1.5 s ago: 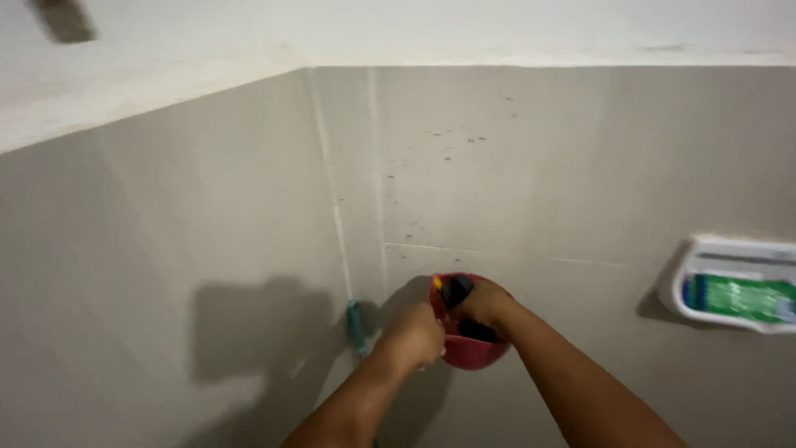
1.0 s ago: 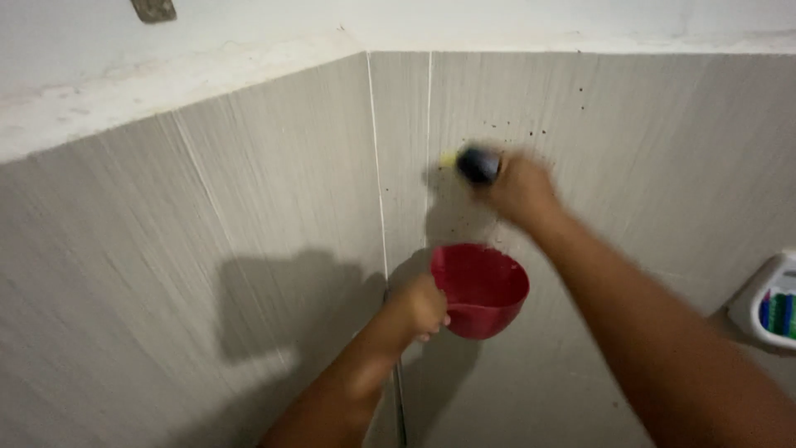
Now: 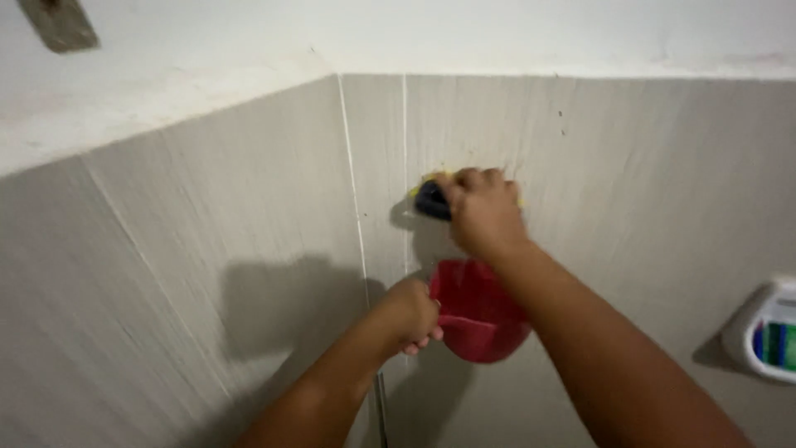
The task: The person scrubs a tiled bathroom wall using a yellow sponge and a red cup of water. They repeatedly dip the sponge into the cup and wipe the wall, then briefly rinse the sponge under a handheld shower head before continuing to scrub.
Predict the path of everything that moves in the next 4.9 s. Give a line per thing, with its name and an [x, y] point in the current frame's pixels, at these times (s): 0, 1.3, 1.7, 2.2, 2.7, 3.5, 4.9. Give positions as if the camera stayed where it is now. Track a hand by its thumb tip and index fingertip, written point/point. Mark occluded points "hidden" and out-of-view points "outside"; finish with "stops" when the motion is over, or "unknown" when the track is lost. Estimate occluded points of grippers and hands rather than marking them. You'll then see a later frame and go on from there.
red plastic water dipper: [480, 311] [507, 350] [505, 335] [517, 323] [508, 331] [443, 353] [457, 353]
black scrub brush with yellow bristles: [458, 199] [494, 311] [498, 312] [511, 144] [488, 193] [446, 332] [454, 204]
left hand: [433, 304]/[437, 311] [466, 329]/[468, 339] [480, 348]/[467, 352] [468, 320]/[468, 318] [461, 326]/[462, 324] [424, 363]/[423, 363] [431, 379]/[427, 375]
right hand: [465, 211]/[441, 177] [489, 324]/[491, 312] [483, 308]/[506, 303] [515, 162]/[515, 119] [503, 200]/[490, 173] [436, 333]/[451, 319] [473, 221]/[457, 183]

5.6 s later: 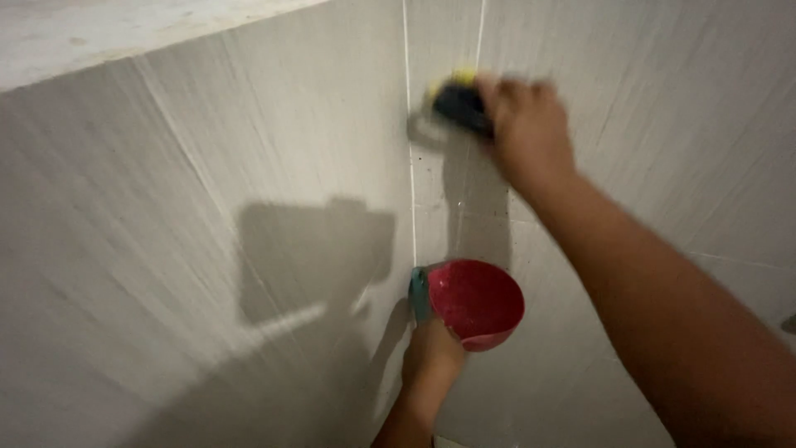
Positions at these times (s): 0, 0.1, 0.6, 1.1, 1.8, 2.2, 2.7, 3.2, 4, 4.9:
red plastic water dipper: [476, 304] [477, 306] [480, 314] [479, 310] [489, 314] [493, 314] [484, 312] [481, 315] [457, 306] [453, 305]
black scrub brush with yellow bristles: [473, 108] [479, 80] [476, 177] [475, 240] [484, 298] [472, 186] [489, 169] [498, 200] [471, 300] [441, 130]
left hand: [457, 338]/[451, 332] [455, 339]/[450, 332] [451, 347]/[451, 327] [461, 335]/[452, 323] [470, 336]/[460, 317] [466, 337]/[465, 326] [461, 338]/[456, 322] [459, 339]/[455, 324] [451, 337]/[439, 325] [445, 339]/[436, 318]
right hand: [493, 141]/[487, 78] [485, 111]/[493, 46] [504, 198]/[484, 150] [491, 249]/[477, 218] [471, 287]/[465, 294] [475, 202]/[479, 158] [510, 193]/[493, 154] [520, 225]/[505, 184] [456, 293]/[464, 299] [418, 150]/[449, 132]

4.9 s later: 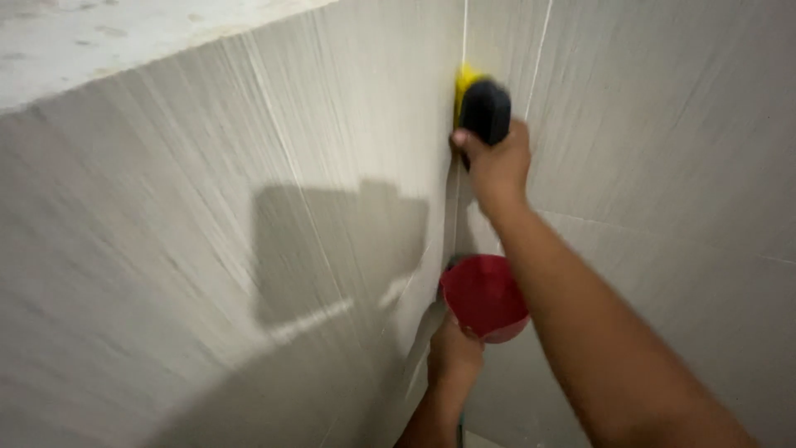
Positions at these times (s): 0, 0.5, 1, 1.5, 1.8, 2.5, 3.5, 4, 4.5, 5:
red plastic water dipper: [485, 297] [497, 301] [491, 303] [485, 305] [482, 305] [483, 291] [493, 300] [494, 305] [470, 306] [489, 307]
black scrub brush with yellow bristles: [480, 116] [502, 77] [484, 207] [476, 229] [475, 277] [470, 289] [481, 179] [491, 145] [473, 279] [488, 305]
left hand: [476, 331]/[467, 309] [478, 332]/[466, 309] [479, 330]/[466, 309] [472, 335]/[448, 300] [477, 335]/[444, 305] [470, 331]/[437, 297] [472, 320]/[454, 299] [472, 335]/[463, 318] [469, 325]/[441, 316] [472, 336]/[455, 315]
right hand: [455, 136]/[488, 117] [475, 99]/[525, 64] [469, 218]/[495, 192] [464, 240]/[478, 214] [462, 285]/[485, 268] [463, 296]/[485, 269] [467, 163]/[478, 166] [484, 123]/[491, 127] [463, 249]/[474, 258] [466, 292]/[499, 275]

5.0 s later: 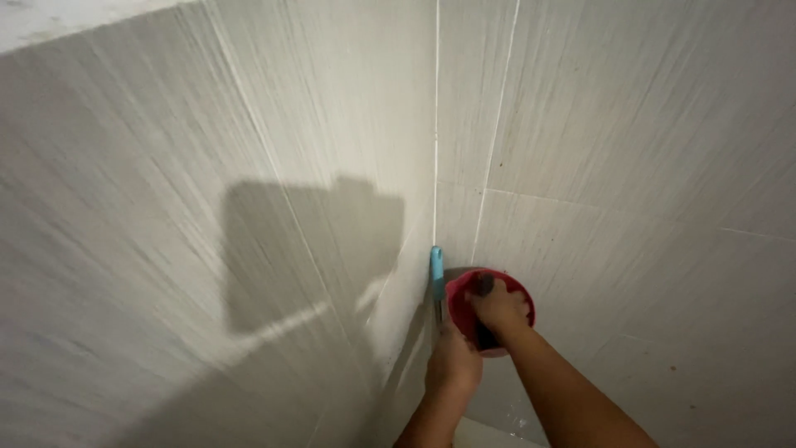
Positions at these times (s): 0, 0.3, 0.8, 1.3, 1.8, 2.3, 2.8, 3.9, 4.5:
red plastic water dipper: [488, 311] [488, 301] [490, 287] [486, 295] [486, 300] [492, 310] [479, 310] [508, 330] [507, 333]
black scrub brush with yellow bristles: [486, 310] [485, 301] [507, 132] [486, 190] [484, 258] [483, 306] [485, 222] [501, 326] [515, 240]
left hand: [469, 339]/[453, 319] [470, 342]/[450, 318] [474, 322]/[456, 292] [475, 320]/[457, 293] [473, 329]/[456, 301] [479, 336]/[452, 298] [474, 345]/[449, 311] [486, 369]/[463, 323] [490, 366]/[471, 333]
right hand: [465, 296]/[497, 280] [469, 307]/[495, 297] [490, 156]/[530, 130] [484, 210]/[502, 175] [475, 278]/[496, 246] [465, 307]/[479, 304] [477, 240]/[500, 205] [488, 322]/[495, 325] [507, 255]/[532, 225]

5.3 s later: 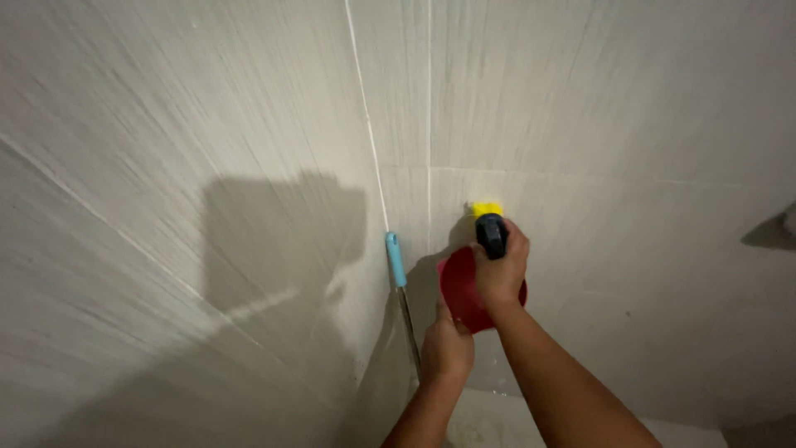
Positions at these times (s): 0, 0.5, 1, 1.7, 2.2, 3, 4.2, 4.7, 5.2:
red plastic water dipper: [475, 290] [496, 289] [488, 296] [488, 301] [519, 319] [495, 325] [487, 335] [455, 326] [458, 315]
black scrub brush with yellow bristles: [490, 233] [494, 289] [495, 202] [508, 246] [518, 311] [522, 239] [478, 301] [469, 314] [461, 311]
left hand: [459, 323]/[438, 294] [473, 328]/[451, 292] [475, 328]/[448, 299] [471, 329]/[452, 300] [493, 349]/[471, 316] [482, 354]/[462, 348] [472, 362]/[473, 352] [451, 352]/[452, 353] [441, 349]/[439, 348]
right hand: [476, 245]/[504, 218] [482, 280]/[493, 285] [486, 215]/[510, 184] [493, 253]/[522, 229] [502, 303]/[521, 306] [507, 250]/[530, 227] [469, 298]/[480, 289] [458, 313]/[461, 297] [449, 309]/[462, 312]

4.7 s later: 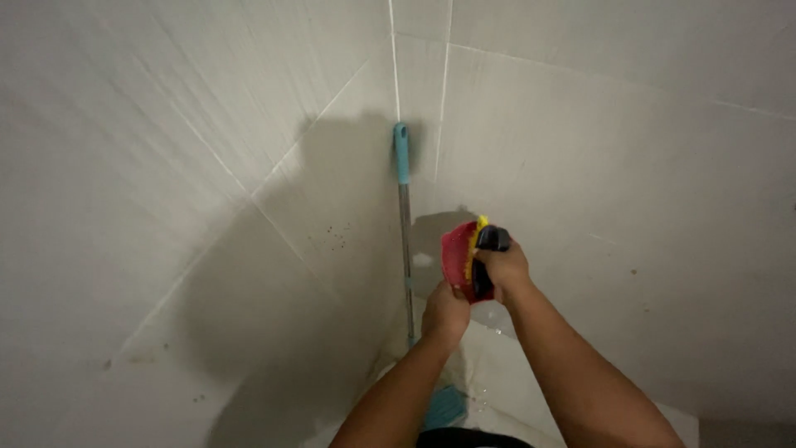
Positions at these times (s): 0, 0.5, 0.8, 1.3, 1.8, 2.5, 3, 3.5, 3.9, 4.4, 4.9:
red plastic water dipper: [468, 263] [475, 253] [464, 251] [469, 249] [469, 254] [472, 250] [492, 265] [472, 258] [459, 264] [448, 263] [482, 275]
black scrub brush with yellow bristles: [486, 255] [481, 252] [471, 224] [477, 206] [501, 194] [499, 217] [496, 270] [497, 180] [460, 163] [467, 225] [484, 277]
left hand: [457, 285]/[459, 288] [448, 281]/[447, 280] [445, 271]/[445, 273] [444, 272]/[444, 275] [445, 277]/[444, 284] [451, 273]/[449, 280] [462, 288]/[460, 289] [453, 281]/[452, 286] [442, 296]/[443, 283] [435, 287]/[440, 276] [452, 298]/[446, 299]
right hand: [475, 250]/[484, 237] [469, 247]/[482, 254] [463, 220]/[478, 212] [468, 213]/[491, 195] [493, 208]/[513, 187] [483, 220]/[507, 214] [493, 249]/[498, 259] [480, 184]/[514, 165] [452, 180]/[470, 153] [451, 236]/[472, 227] [477, 262]/[487, 271]

